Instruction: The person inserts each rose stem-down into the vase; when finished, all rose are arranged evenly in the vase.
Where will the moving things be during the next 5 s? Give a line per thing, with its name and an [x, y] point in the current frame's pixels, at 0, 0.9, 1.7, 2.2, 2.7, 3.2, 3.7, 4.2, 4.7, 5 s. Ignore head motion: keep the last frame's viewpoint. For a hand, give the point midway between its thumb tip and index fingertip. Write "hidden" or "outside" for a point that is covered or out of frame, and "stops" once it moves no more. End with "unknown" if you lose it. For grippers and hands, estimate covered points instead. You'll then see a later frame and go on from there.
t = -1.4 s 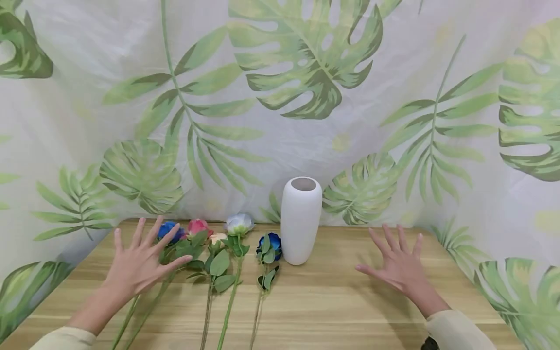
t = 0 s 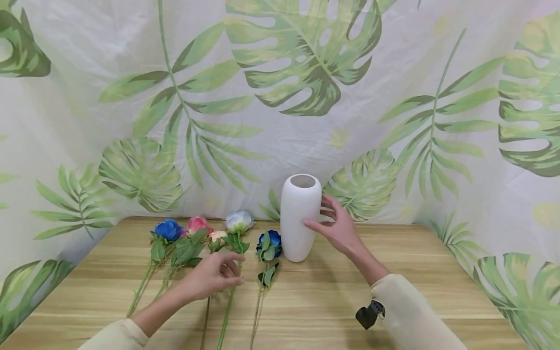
dark blue rose: [266, 267] [266, 267] [263, 257] [245, 217] [232, 196] [230, 178] [233, 159] [231, 147] [213, 131] [211, 125]
left hand: [237, 269] [251, 285] [247, 278] [237, 244] [228, 220] [231, 201] [239, 189] [242, 177] [234, 158] [234, 153]

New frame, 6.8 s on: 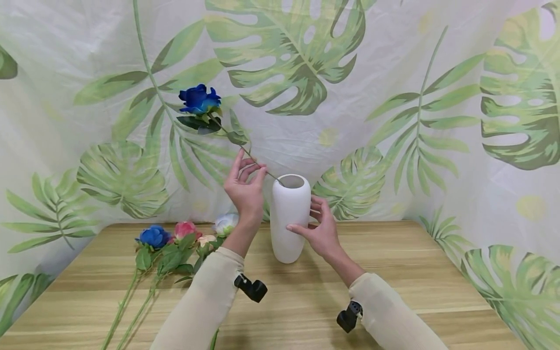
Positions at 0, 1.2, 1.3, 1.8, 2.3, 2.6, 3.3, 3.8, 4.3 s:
dark blue rose: [223, 129] [244, 125] [245, 124] [261, 127] [266, 132] [271, 133] [284, 135] [287, 142] [300, 179]
left hand: [245, 158] [258, 158] [259, 158] [268, 162] [269, 163] [268, 162] [271, 163] [273, 164] [265, 173]

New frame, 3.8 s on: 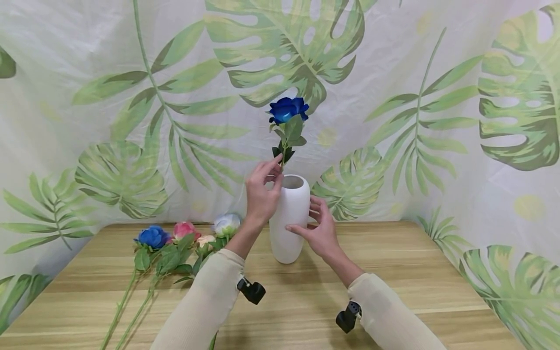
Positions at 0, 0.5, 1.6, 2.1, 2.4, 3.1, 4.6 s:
dark blue rose: [286, 142] [299, 180] stops
white rose: [226, 228] [226, 228] [226, 228] [226, 228] [228, 271] [234, 265] [247, 243]
left hand: [273, 164] [264, 173] [226, 244] [218, 273] [219, 281] [223, 279] [237, 255]

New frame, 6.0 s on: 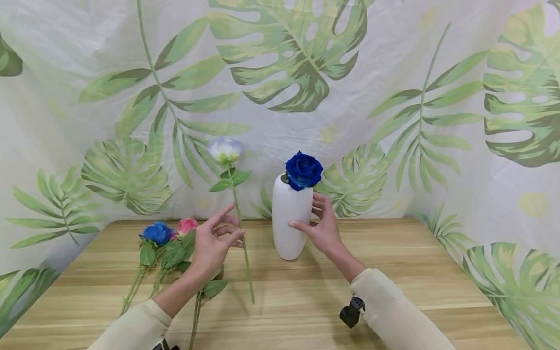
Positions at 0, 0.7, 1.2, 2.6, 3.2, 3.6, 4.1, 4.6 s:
white rose: [236, 203] [224, 180] [210, 164] [188, 145] [193, 149] [192, 148] [189, 141] [178, 131]
left hand: [231, 217] [224, 197] [217, 182] [202, 158] [204, 160] [202, 157] [207, 154] [208, 148]

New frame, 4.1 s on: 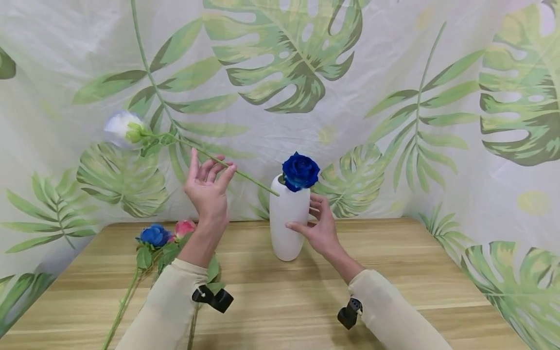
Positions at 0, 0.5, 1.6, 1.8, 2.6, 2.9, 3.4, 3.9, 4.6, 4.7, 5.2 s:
white rose: [185, 143] [174, 133] [187, 128] [194, 125] [220, 123] [229, 122] [241, 126] [242, 127] [253, 132] [257, 133] [263, 147]
left hand: [203, 155] [204, 150] [225, 152] [231, 153] [249, 158] [253, 160] [254, 158] [253, 158] [259, 158] [262, 160] [264, 165]

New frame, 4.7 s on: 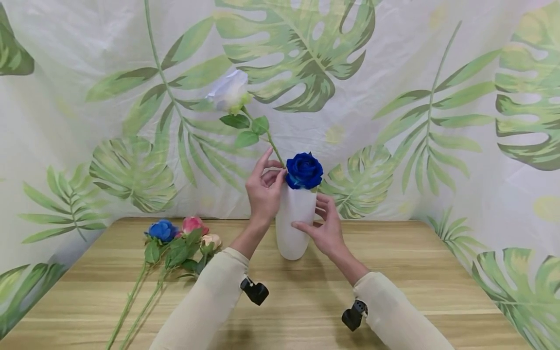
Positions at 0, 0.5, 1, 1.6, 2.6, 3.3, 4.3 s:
white rose: [265, 131] [271, 146] [272, 151] [274, 158] stops
peach rose: [207, 254] [207, 254] [207, 254] [207, 254] [207, 254] [207, 254] [209, 268]
left hand: [269, 159] [271, 164] [272, 168] [266, 177] [225, 233] [199, 280] [208, 277]

